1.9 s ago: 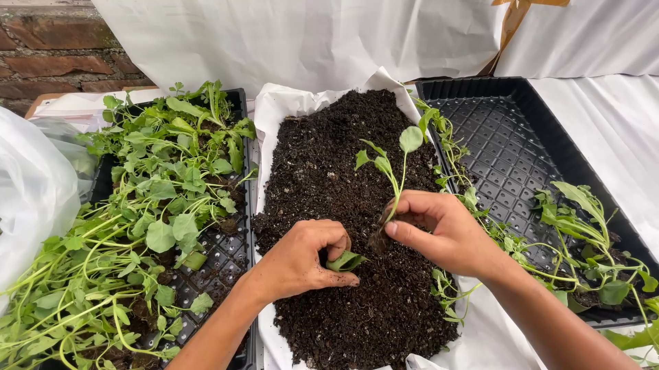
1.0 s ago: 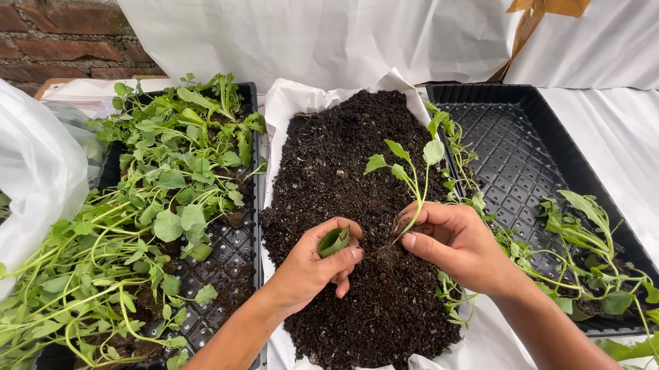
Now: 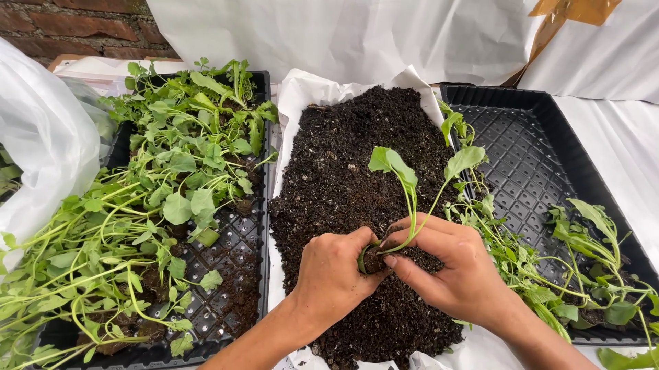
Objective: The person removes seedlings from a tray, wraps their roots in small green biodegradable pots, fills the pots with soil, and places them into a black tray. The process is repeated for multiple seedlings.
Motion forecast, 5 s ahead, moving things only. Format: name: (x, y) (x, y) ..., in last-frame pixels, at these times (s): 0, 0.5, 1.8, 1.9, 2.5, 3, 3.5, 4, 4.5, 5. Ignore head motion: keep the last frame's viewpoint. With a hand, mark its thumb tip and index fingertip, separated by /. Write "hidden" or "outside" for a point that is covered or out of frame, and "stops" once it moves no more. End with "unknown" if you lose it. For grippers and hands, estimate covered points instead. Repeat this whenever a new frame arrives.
broad-leaved seedling: (412, 206) (392, 199) (290, 176) (290, 177) (297, 181) (291, 180) (291, 179) (280, 181) (277, 181) (288, 175)
small green leaf pot: (371, 259) (372, 258) (326, 183) (329, 183) (343, 178) (339, 176) (342, 177) (339, 185) (333, 193) (324, 192)
left hand: (389, 265)/(371, 256) (402, 270)/(395, 252) (306, 169)/(327, 172) (308, 171)/(329, 174) (319, 172)/(338, 164) (313, 168)/(332, 160) (321, 176)/(339, 166) (318, 179)/(336, 171) (308, 178)/(328, 173) (304, 174)/(327, 171)
right hand: (388, 258)/(389, 244) (379, 245)/(380, 244) (382, 282)/(366, 277) (383, 269)/(364, 251) (361, 186)/(349, 151) (360, 188)/(357, 152) (360, 184)/(356, 168) (353, 190)/(349, 180) (347, 204)/(347, 191) (350, 200)/(353, 190)

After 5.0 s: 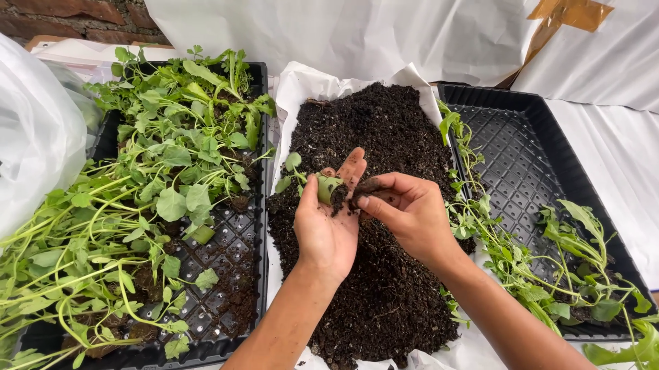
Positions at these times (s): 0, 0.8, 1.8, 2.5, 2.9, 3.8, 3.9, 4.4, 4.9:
broad-leaved seedling: (293, 172) (270, 142) (337, 165) (330, 155) (317, 155) (312, 157) (306, 158) (307, 157) (316, 158)
small green leaf pot: (331, 190) (308, 188) (346, 216) (342, 209) (336, 212) (332, 215) (330, 216) stops
left hand: (310, 171)/(334, 169) (300, 162)/(310, 166) (376, 222)/(359, 223) (363, 212)/(354, 205) (344, 213)/(344, 214) (343, 209)/(343, 207) (342, 210)/(339, 206) (358, 215)/(341, 193) (338, 222)/(338, 217)
right hand: (357, 199)/(359, 189) (409, 201)/(397, 178) (420, 254)/(403, 233) (361, 218)/(346, 182) (349, 207)/(338, 206) (347, 196)/(345, 179) (367, 176)/(368, 160) (345, 239)/(341, 214) (338, 223)/(337, 214)

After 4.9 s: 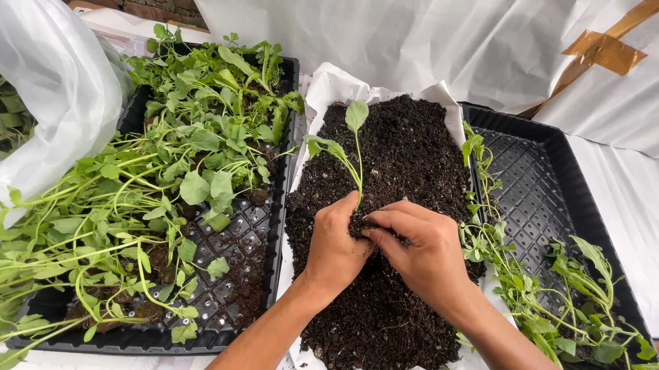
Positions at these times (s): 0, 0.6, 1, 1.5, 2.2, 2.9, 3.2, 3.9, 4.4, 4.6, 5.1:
broad-leaved seedling: (350, 162) (351, 163) (346, 164) (350, 169) (347, 170) (355, 165) (329, 190) (344, 208) (331, 213) (334, 218) (335, 233)
small green leaf pot: (359, 226) (357, 230) (359, 229) (362, 231) (356, 232) (360, 227) (369, 232) (373, 248) (372, 246) (374, 251) (377, 261)
left hand: (363, 228)/(365, 224) (358, 221)/(357, 228) (374, 223)/(365, 223) (380, 226)/(379, 221) (368, 224)/(362, 232) (380, 229)/(375, 224) (380, 246)/(384, 229) (385, 267)/(396, 192) (380, 262)/(391, 192) (387, 269)/(391, 196) (382, 280)/(394, 204)
right hand: (367, 230)/(367, 221) (390, 237)/(353, 226) (393, 237)/(370, 217) (397, 233)/(377, 205) (386, 247)/(360, 224) (399, 240)/(387, 206) (411, 236)/(411, 205) (387, 259)/(377, 232) (389, 267)/(387, 243) (402, 281)/(400, 238) (394, 254)/(385, 245)

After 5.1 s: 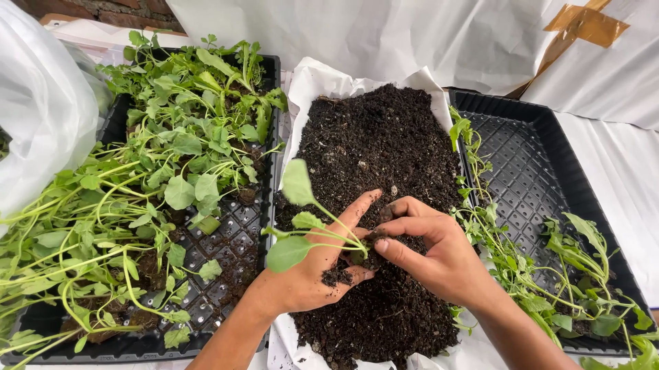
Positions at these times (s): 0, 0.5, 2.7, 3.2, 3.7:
broad-leaved seedling: (317, 228) (321, 229) (488, 95) (456, 94) (452, 90)
small green leaf pot: (361, 253) (362, 254) (477, 120) (461, 122) (462, 116)
right hand: (377, 245)/(368, 237) (379, 241)/(375, 241) (475, 119)/(480, 115) (464, 122)/(469, 115) (469, 122)/(470, 115)

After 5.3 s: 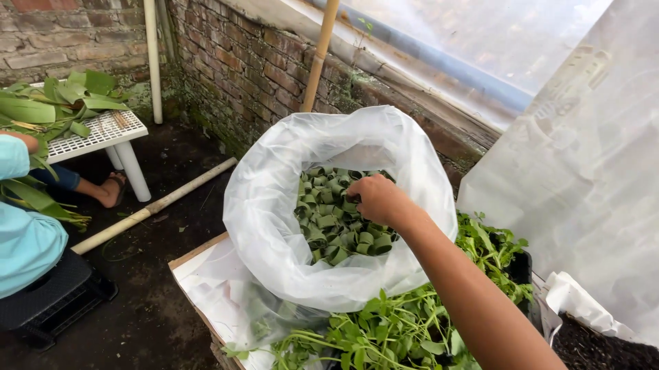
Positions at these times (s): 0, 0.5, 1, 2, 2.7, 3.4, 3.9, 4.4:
small green leaf pot: hidden hidden (563, 320) outside stops
thin curved seedling: hidden hidden hidden hidden hidden hidden (478, 283) outside
right hand: (359, 205)/(352, 197) (383, 220)/(386, 225) (571, 331)/(578, 331) outside outside outside outside outside

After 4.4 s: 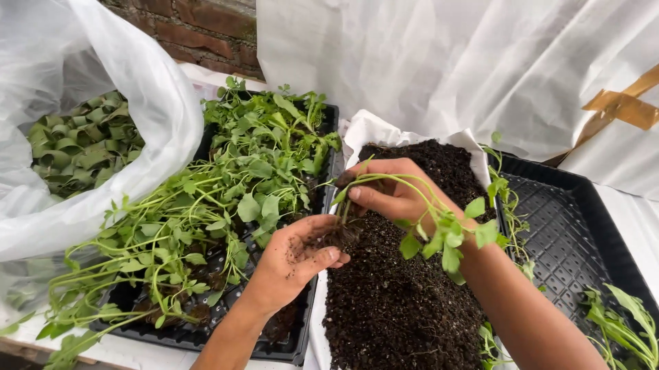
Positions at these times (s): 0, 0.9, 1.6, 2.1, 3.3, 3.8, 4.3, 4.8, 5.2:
small green leaf pot: (460, 275) (460, 275) (460, 275) (460, 275) (469, 268) (463, 284) (444, 289) (439, 284) (431, 282)
long-stemmed seedling with root ball: (412, 185) (188, 185) (417, 175) (461, 205) (574, 269) (577, 272) (559, 277) (535, 285) (516, 304)
thin curved seedling: (386, 180) (251, 236) (290, 250) stops
left hand: (336, 250)/(342, 223) (114, 252)/(102, 229) (392, 234)/(384, 219) (444, 254)/(437, 241) (466, 279)/(469, 265) (488, 308)/(495, 292) (465, 311)/(460, 296) (467, 302)/(457, 282) (464, 305)/(456, 276)
right hand: (350, 193)/(337, 186) (207, 271)/(210, 252) (427, 236)/(427, 210) (474, 257)/(459, 241) (518, 267)/(513, 255) (514, 285)/(511, 269) (495, 298)/(492, 281) (470, 286)/(475, 276) (454, 284)/(457, 277)

